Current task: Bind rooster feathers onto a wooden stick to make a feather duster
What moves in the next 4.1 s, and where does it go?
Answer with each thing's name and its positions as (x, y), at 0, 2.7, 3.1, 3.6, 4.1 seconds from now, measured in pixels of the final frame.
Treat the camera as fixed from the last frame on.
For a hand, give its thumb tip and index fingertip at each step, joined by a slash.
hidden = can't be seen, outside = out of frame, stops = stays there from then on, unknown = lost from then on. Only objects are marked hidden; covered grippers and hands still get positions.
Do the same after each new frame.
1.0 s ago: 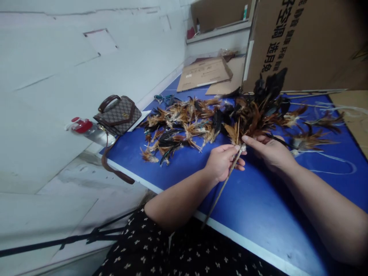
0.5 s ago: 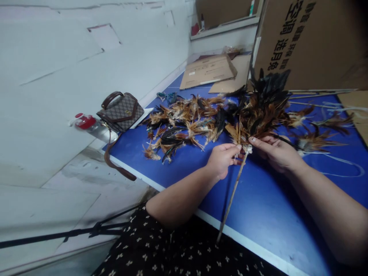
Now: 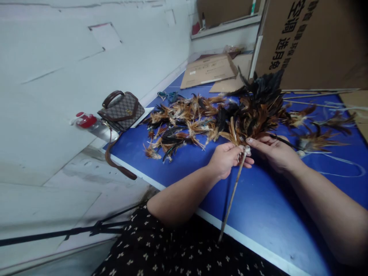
left hand: (246, 146)/(246, 150) (245, 148)/(245, 153) (245, 149)/(248, 153) (244, 150)/(247, 153) (243, 153)/(245, 153)

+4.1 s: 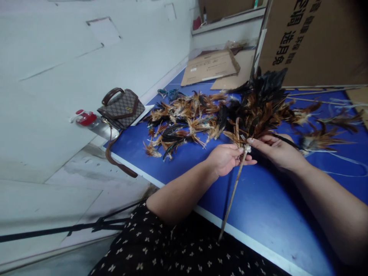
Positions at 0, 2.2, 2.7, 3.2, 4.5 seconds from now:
feather duster on wooden stick: (255, 123) (261, 120) (258, 117) (265, 118) (258, 122)
left hand: (245, 151)/(247, 151) (250, 138)/(248, 152) (248, 134)/(245, 149) (251, 138)/(251, 152) (249, 147)/(248, 155)
right hand: (247, 141)/(254, 148) (250, 140)/(257, 146) (247, 134)/(258, 140) (253, 136)/(271, 148) (249, 138)/(261, 150)

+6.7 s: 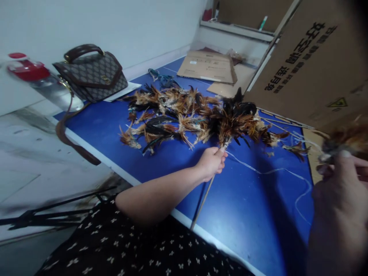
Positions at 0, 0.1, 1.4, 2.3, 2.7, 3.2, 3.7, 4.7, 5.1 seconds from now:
feather duster on wooden stick: (229, 129) (229, 128) (238, 136) (245, 139) (243, 138) (245, 138) (246, 137) (260, 139) (267, 140)
left hand: (224, 148)/(226, 155) (225, 149)/(227, 156) (230, 156)/(231, 162) (237, 165)/(232, 169) (234, 173)/(232, 169) (240, 163)/(232, 167) (237, 158)/(232, 164) (236, 162)/(235, 164) (238, 162)/(237, 164)

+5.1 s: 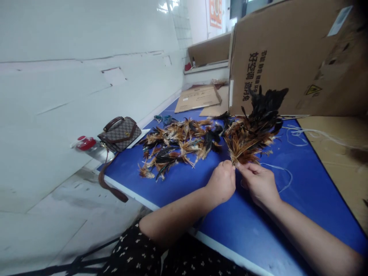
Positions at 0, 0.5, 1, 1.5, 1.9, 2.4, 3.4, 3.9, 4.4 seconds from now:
feather duster on wooden stick: (246, 142) (267, 131) (285, 125) (316, 110) (313, 113) (316, 116) (314, 115) (306, 118) (317, 115)
white binding string: (282, 169) (294, 176) (282, 197) (291, 194) (288, 194) (287, 188) (287, 183) (286, 188) (287, 183)
left hand: (232, 168)/(233, 170) (244, 155)/(248, 165) (259, 145)/(261, 157) (272, 144)/(271, 145) (274, 147)/(273, 140) (276, 149)/(276, 142) (287, 141)/(282, 151) (277, 142)/(279, 149) (287, 140)/(292, 141)
right hand: (235, 163)/(238, 171) (252, 153)/(254, 161) (267, 142)/(265, 150) (284, 138)/(284, 147) (284, 136)/(284, 145) (283, 136)/(289, 150) (286, 137)/(296, 149) (281, 134)/(291, 150) (290, 131)/(304, 150)

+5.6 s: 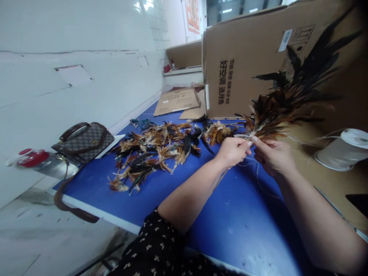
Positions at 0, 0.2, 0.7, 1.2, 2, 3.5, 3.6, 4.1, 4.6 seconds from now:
feather duster on wooden stick: (271, 117) (271, 118) (269, 122) (272, 125) (274, 130) (261, 114) (263, 113) (270, 116) (271, 114)
white binding string: (258, 176) (258, 176) (259, 180) (258, 178) (264, 180) (261, 182) (264, 183) (264, 184) (262, 177)
left hand: (253, 141)/(250, 152) (252, 141)/(250, 151) (246, 148)/(249, 150) (253, 141)/(251, 150) (258, 149)/(262, 158) (250, 140)/(245, 148) (248, 141)/(245, 149) (249, 147)/(255, 139) (255, 143)/(258, 141)
right hand: (252, 137)/(258, 149) (250, 138)/(254, 148) (249, 136)/(260, 150) (253, 135)/(265, 152) (260, 148)/(264, 157) (246, 138)/(247, 142) (247, 137)/(250, 143) (247, 137)/(255, 149) (251, 138)/(260, 148)

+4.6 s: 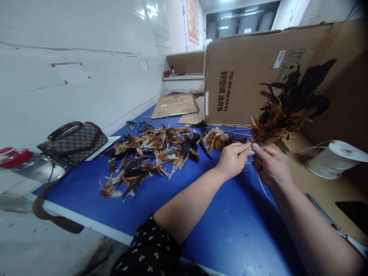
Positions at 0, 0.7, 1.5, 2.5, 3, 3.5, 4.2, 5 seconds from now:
feather duster on wooden stick: (270, 124) (269, 124) (268, 125) (262, 125) (274, 121) (279, 121) (279, 116) (274, 115)
left hand: (254, 150)/(257, 148) (260, 153)/(258, 160) (261, 150)/(255, 150) (251, 149)/(250, 150) (256, 153)/(253, 143) (261, 150)/(260, 159) (261, 145)/(250, 151) (264, 147)/(255, 156)
right hand: (252, 145)/(259, 156) (257, 147)/(260, 156) (252, 147)/(259, 158) (248, 148)/(248, 154) (253, 143)/(260, 157) unknown

